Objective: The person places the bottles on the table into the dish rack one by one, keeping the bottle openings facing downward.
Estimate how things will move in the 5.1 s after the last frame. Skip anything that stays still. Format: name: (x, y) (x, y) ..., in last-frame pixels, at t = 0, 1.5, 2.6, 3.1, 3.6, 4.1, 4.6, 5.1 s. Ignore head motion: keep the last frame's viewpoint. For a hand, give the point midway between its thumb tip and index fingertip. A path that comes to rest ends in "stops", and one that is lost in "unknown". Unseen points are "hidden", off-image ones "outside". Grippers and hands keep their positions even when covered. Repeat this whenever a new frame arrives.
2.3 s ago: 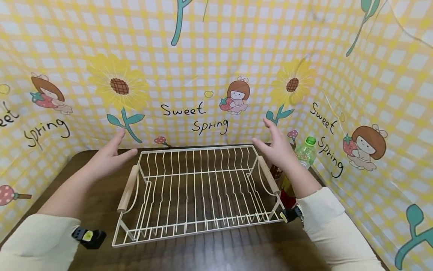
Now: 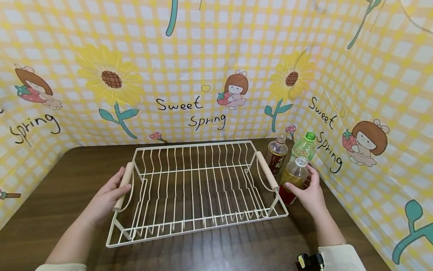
bottle with yellow and red label: (294, 181) (278, 151) (246, 149) (227, 153) (206, 156) (198, 167) (196, 171) (191, 170)
left hand: (122, 175) (123, 175) (122, 174) (121, 153) (166, 147) (182, 156) (184, 167) (176, 165)
right hand: (289, 173) (273, 138) (237, 134) (217, 142) (197, 148) (188, 163) (185, 170) (188, 160)

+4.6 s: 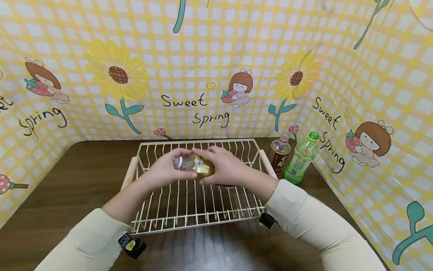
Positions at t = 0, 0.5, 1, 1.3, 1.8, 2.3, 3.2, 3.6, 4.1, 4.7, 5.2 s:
bottle with yellow and red label: (202, 166) (198, 164) (192, 154) (188, 147) (192, 146) (198, 149) (201, 147) (189, 143) (180, 139) (170, 152) (167, 159)
left hand: (188, 163) (181, 161) (169, 154) (164, 150) (170, 151) (181, 164) (157, 158) (128, 160) (129, 166) stops
right hand: (189, 166) (193, 156) (204, 150) (210, 150) (209, 147) (207, 142) (207, 131) (193, 128) (183, 124) (172, 138) (166, 144)

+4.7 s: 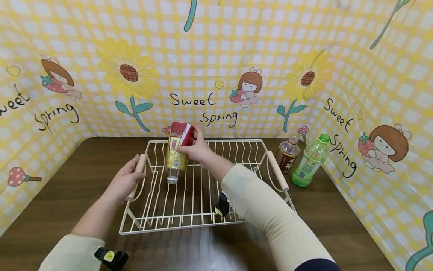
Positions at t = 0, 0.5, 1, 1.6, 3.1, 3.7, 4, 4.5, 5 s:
bottle with yellow and red label: (178, 151) (174, 158) stops
right hand: (180, 136) (174, 142) (173, 143) (173, 143) (223, 127) (266, 130) (283, 135) (305, 145) (315, 149)

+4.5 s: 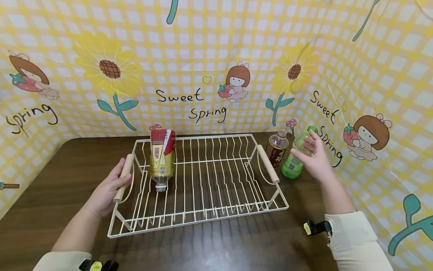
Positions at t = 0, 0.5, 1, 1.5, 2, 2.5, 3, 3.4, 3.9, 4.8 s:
green plastic bottle: (300, 153) (300, 153) (300, 152) (301, 152) (304, 151) (306, 145) (291, 133) (275, 131) (253, 132) (219, 160)
left hand: (124, 165) (123, 165) (123, 165) (123, 165) (123, 165) (124, 165) (123, 165) (124, 165) (124, 151) (174, 145)
right hand: (294, 138) (302, 142) (298, 147) (297, 146) (301, 143) (301, 134) (283, 121) (266, 118) (241, 121) (205, 153)

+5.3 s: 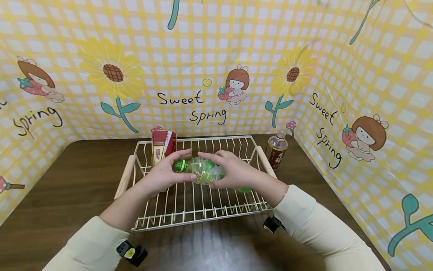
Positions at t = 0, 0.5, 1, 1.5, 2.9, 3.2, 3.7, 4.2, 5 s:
green plastic bottle: (211, 172) (210, 177) (208, 170) (199, 151) (198, 143) (197, 142) (202, 142) (206, 148) (205, 151)
left hand: (187, 161) (189, 172) (186, 168) (176, 154) (183, 159) (183, 159) (150, 158) (125, 169) (125, 169)
right hand: (198, 170) (194, 176) (195, 167) (203, 147) (197, 144) (196, 143) (201, 141) (202, 146) (200, 149)

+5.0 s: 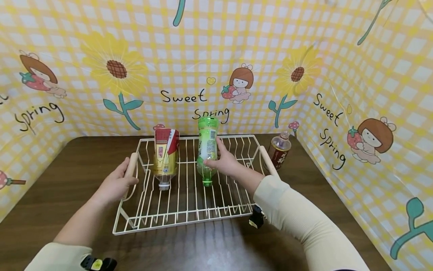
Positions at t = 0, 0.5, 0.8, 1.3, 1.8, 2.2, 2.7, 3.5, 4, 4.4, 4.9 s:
bottle with dark brown label: (279, 151) (279, 151) (279, 151) (279, 151) (279, 151) (279, 151) (281, 150) (282, 150) (284, 144) (285, 136) (275, 131)
right hand: (203, 148) (202, 148) (203, 147) (216, 141) (258, 126) (280, 136) (275, 144) (275, 146) (278, 137) (280, 129) (270, 123)

